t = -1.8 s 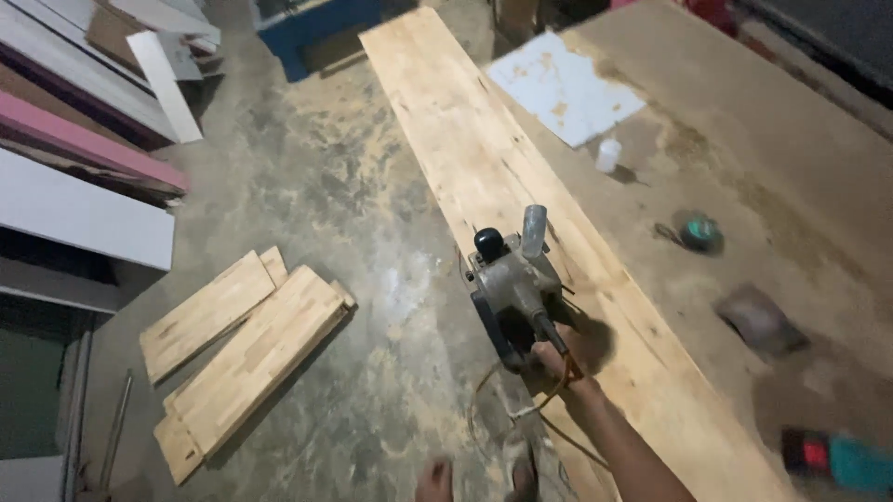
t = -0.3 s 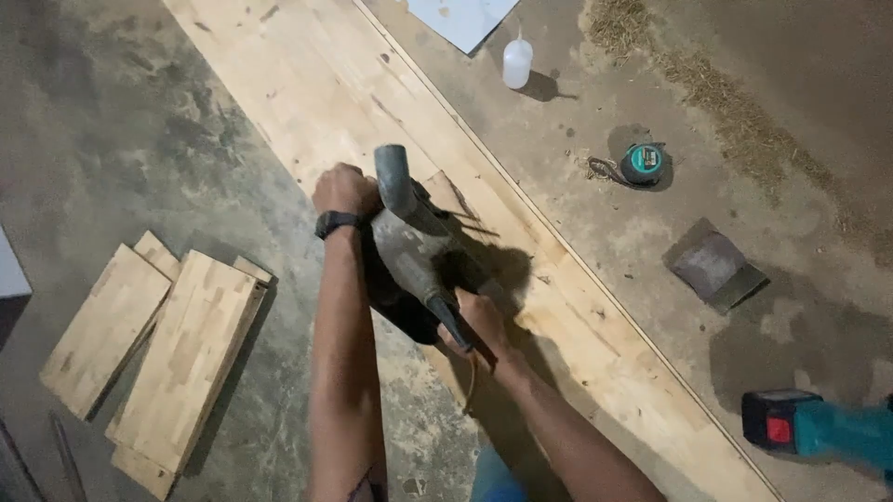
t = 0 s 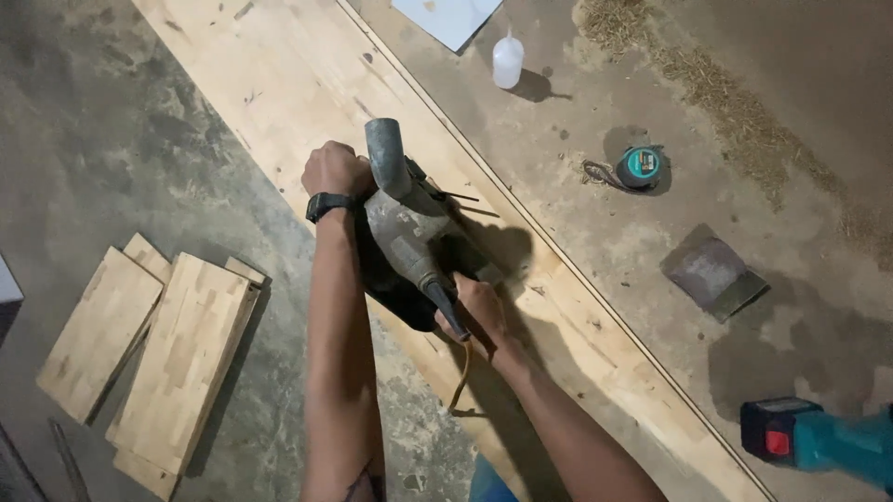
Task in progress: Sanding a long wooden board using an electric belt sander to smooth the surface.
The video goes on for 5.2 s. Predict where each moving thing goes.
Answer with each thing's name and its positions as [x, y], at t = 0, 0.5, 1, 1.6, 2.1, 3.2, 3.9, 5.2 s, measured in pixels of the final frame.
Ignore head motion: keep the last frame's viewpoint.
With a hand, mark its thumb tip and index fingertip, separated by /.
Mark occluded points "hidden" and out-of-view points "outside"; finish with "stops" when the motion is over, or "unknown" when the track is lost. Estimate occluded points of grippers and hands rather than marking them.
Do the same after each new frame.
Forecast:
grey electric belt sander: [407, 237] [458, 293] [463, 320] [421, 213] [474, 223] [474, 185] [563, 293] [463, 345]
left hand: [359, 168]/[362, 173] [417, 215]/[414, 217] [421, 237]/[419, 239] [371, 140]/[374, 146] [422, 148]/[427, 154] [429, 103]/[417, 117] [503, 202]/[500, 202] [415, 270]/[419, 275]
right hand: [444, 300]/[449, 292] [494, 353]/[493, 343] [500, 383]/[500, 379] [471, 260]/[468, 273] [509, 285]/[512, 288] [525, 264]/[533, 261] [596, 362]/[599, 354] [505, 422]/[501, 403]

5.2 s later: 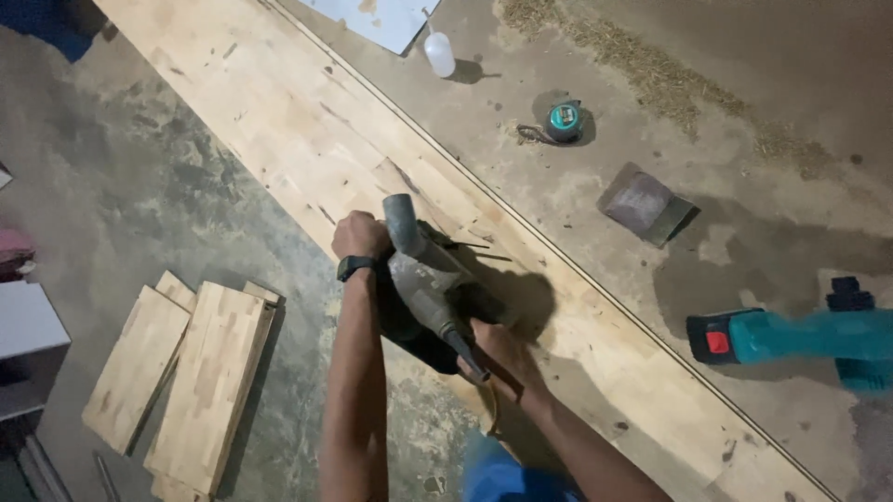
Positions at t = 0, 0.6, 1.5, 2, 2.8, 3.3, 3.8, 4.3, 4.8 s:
grey electric belt sander: [424, 290] [374, 305] [441, 235] [492, 226] [413, 298] [401, 319] [475, 385] [583, 490] [520, 422]
left hand: [376, 228]/[382, 234] [318, 241]/[327, 252] [388, 177]/[392, 180] [433, 155]/[436, 159] [366, 231]/[369, 237] [357, 254]/[361, 260] [423, 317]/[426, 319] [527, 392]/[518, 391] [468, 350]/[458, 350]
right hand: [467, 354]/[465, 340] [415, 337]/[408, 334] [483, 285]/[476, 279] [516, 293]/[519, 290] [451, 364]/[455, 354] [434, 372]/[447, 367] [511, 453]/[517, 433] outside [557, 486]/[569, 482]

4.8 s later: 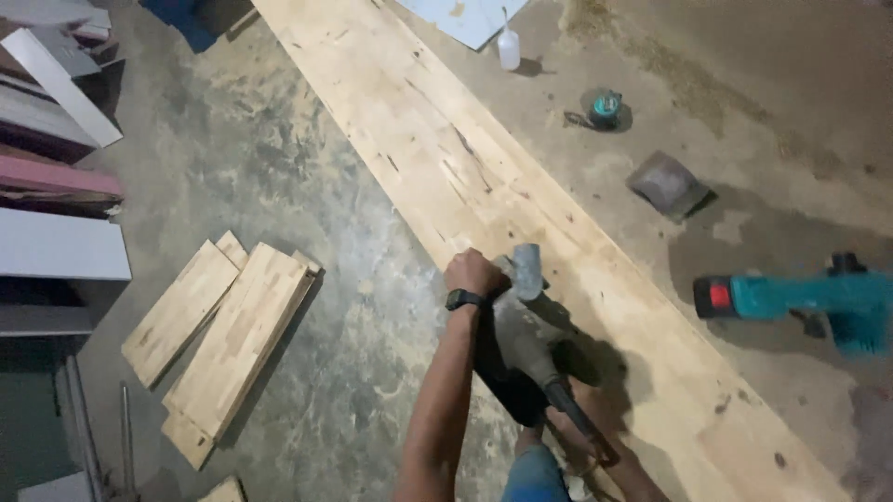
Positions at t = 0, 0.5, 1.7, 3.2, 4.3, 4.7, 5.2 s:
grey electric belt sander: [526, 342] [461, 247] [566, 404] [519, 332] [510, 231] [519, 230] [579, 341]
left hand: [492, 270]/[483, 273] [426, 192]/[424, 202] [522, 319]/[520, 329] [479, 264]/[477, 274] [470, 174]/[468, 178] [481, 171]/[477, 177] [545, 261]/[539, 271]
right hand: [551, 406]/[562, 405] [485, 305]/[494, 301] [589, 470]/[602, 466] [550, 400]/[557, 402] [540, 289]/[544, 284] [550, 289]/[556, 287] [604, 406]/[612, 403]

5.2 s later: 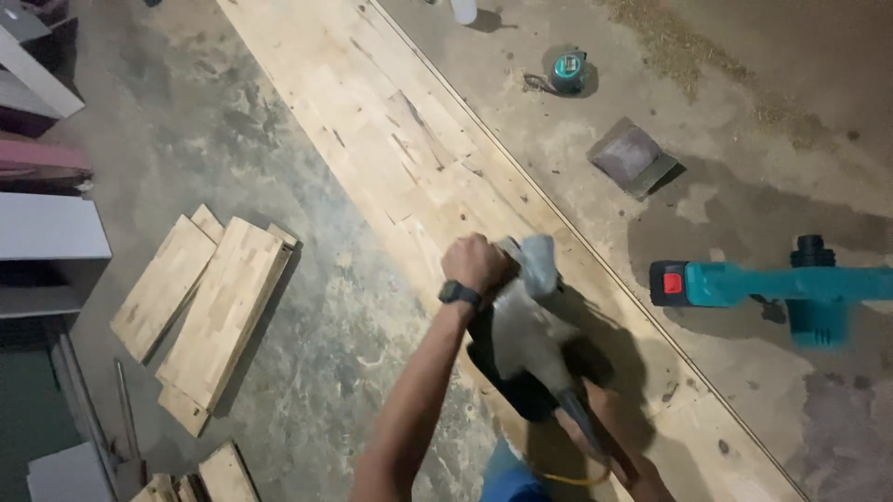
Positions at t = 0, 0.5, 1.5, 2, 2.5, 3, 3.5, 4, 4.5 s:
grey electric belt sander: [527, 335] [504, 281] [461, 187] [534, 280] [489, 197] [467, 140] [462, 143] [488, 185] [538, 267]
left hand: [493, 251]/[487, 261] [442, 215]/[430, 204] [411, 273]/[410, 280] [413, 271]/[418, 279] [413, 269]/[415, 276] [404, 122]/[400, 103] [431, 80]/[421, 78] [462, 117]/[453, 114] [515, 192]/[502, 197]
right hand: [552, 400]/[561, 396] [538, 346]/[551, 352] [502, 246]/[508, 242] [568, 350]/[580, 350] [526, 259]/[534, 255] [509, 198]/[519, 190] [497, 198]/[504, 195] [524, 242]/[532, 241] [574, 331]/[574, 322]

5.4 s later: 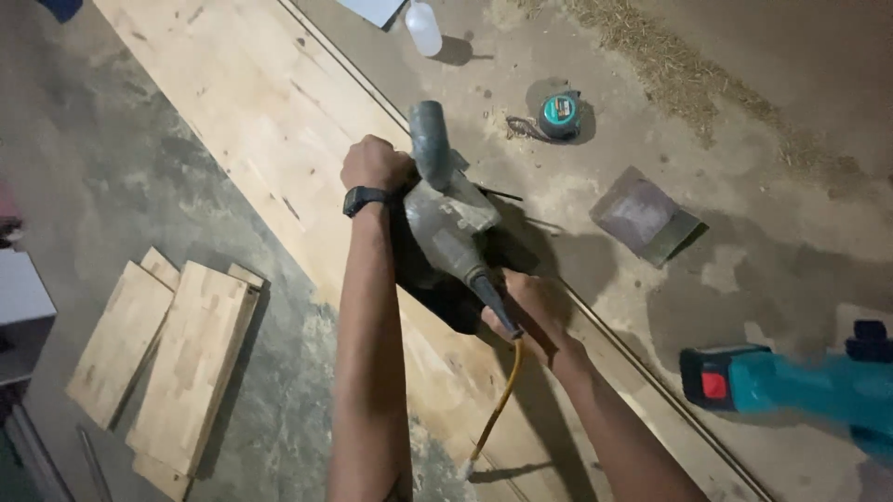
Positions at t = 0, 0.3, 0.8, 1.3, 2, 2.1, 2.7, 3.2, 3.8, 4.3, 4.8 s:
grey electric belt sander: [446, 237] [411, 197] [387, 148] [400, 149] [459, 226] [471, 242] [544, 348] [583, 422] [549, 394] [550, 392] [619, 437]
teal cordless blower: [830, 390] [830, 390] [830, 390] [830, 390] [830, 390] [830, 390] [830, 390] [830, 390] [830, 390] outside outside
left hand: [394, 162]/[400, 167] [362, 127]/[369, 135] [337, 81]/[339, 89] [356, 80]/[351, 94] [411, 156]/[417, 163] [420, 166]/[423, 176] [490, 250]/[492, 267] [534, 317]/[533, 337] outside/[872, 472] [808, 302]/[842, 262] [531, 381]/[542, 374]
right hand: [490, 301]/[497, 299] [458, 268]/[459, 258] [427, 212]/[434, 209] [446, 219]/[453, 213] [509, 302]/[505, 292] [518, 319]/[517, 307] [598, 427]/[586, 411] outside/[622, 477] [590, 459]/[591, 447] [590, 477]/[590, 462] [677, 498]/outside

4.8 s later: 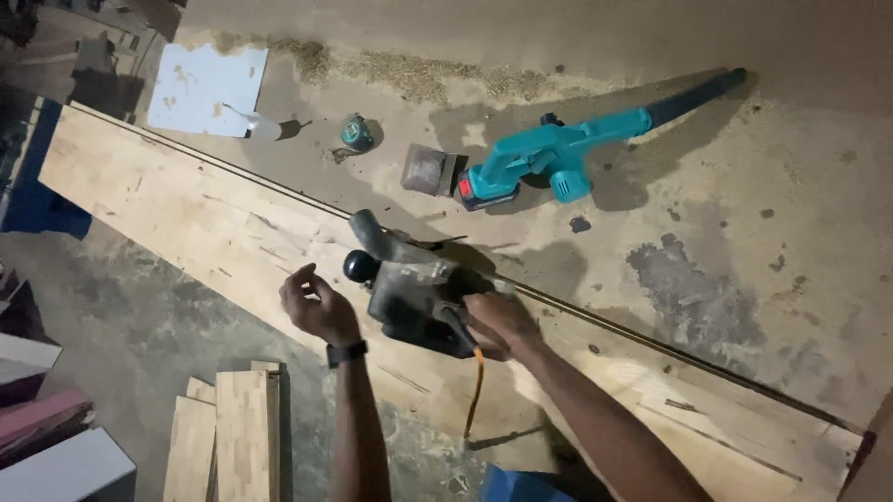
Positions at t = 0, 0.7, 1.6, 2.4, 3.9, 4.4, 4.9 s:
grey electric belt sander: [416, 296] [509, 313] [704, 401] [732, 435] [499, 431] [469, 419] [499, 466]
left hand: [321, 275]/[321, 266] [457, 269]/[451, 264] [624, 334]/[611, 328] [652, 350]/[625, 345] unknown
right hand: [469, 318]/[478, 334] [562, 337]/[547, 332] [797, 427]/[774, 442] outside/[824, 500] [550, 466]/[547, 447] [521, 449]/[521, 438] outside/[559, 492]

